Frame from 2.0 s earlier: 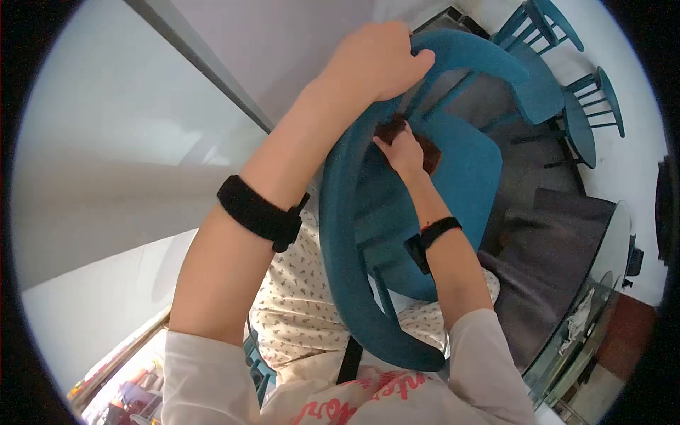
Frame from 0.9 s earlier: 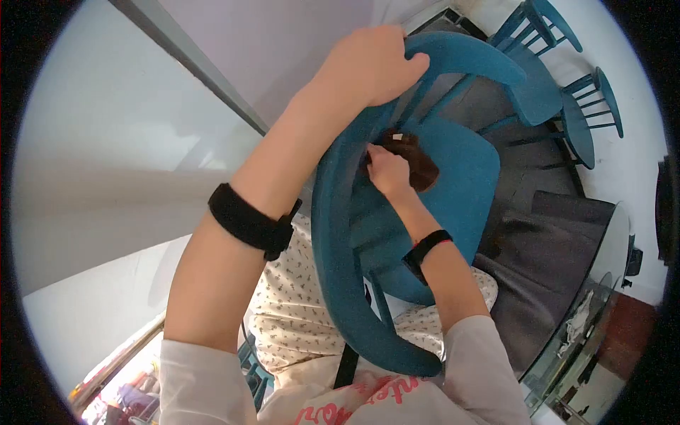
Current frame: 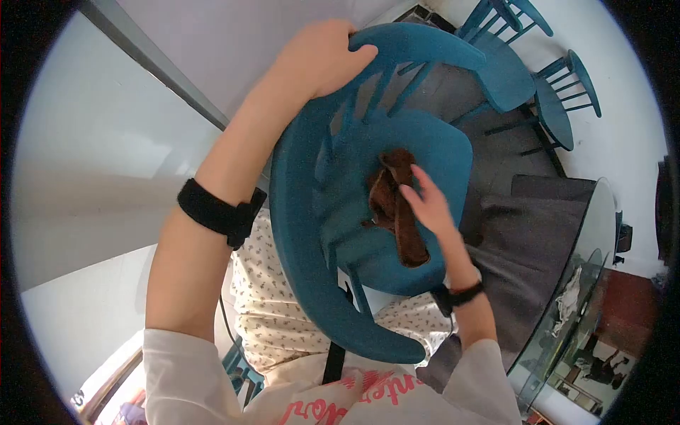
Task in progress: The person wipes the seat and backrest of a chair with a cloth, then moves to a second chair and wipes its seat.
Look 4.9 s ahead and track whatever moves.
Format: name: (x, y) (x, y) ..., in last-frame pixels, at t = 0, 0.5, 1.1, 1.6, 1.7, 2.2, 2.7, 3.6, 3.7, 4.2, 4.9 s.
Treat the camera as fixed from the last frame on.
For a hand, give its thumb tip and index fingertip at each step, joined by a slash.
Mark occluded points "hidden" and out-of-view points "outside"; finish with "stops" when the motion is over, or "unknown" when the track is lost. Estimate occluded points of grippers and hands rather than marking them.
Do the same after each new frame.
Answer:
brown cloth: (395, 204) (390, 174) (389, 178) (403, 195) (399, 188) (392, 174) (379, 97) (361, 139) (363, 133) (367, 118) (366, 132)
right hand: (405, 187)/(413, 170) (359, 152)/(359, 128) (355, 155)/(355, 128) (386, 184)/(386, 164) (382, 154)/(383, 136) (373, 146)/(377, 127) (399, 72)/(409, 58) (363, 114)/(376, 108) (365, 99)/(377, 96) (370, 80)/(383, 82) (364, 104)/(375, 101)

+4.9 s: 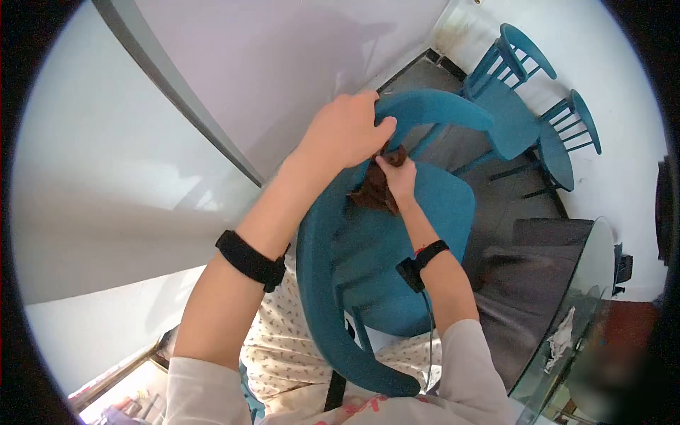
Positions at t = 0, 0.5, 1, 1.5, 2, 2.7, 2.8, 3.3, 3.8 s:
brown cloth: (377, 185) (420, 178) (409, 165) (404, 169) (396, 183) (408, 232) (401, 219) (405, 181) (391, 248)
right hand: (378, 159)/(387, 156) (469, 161)/(459, 144) (434, 128)/(431, 121) (418, 136)/(423, 138) (396, 166)/(406, 163) (404, 264)/(429, 240) (383, 252)/(412, 226) (397, 196)/(409, 172) (407, 279)/(406, 246)

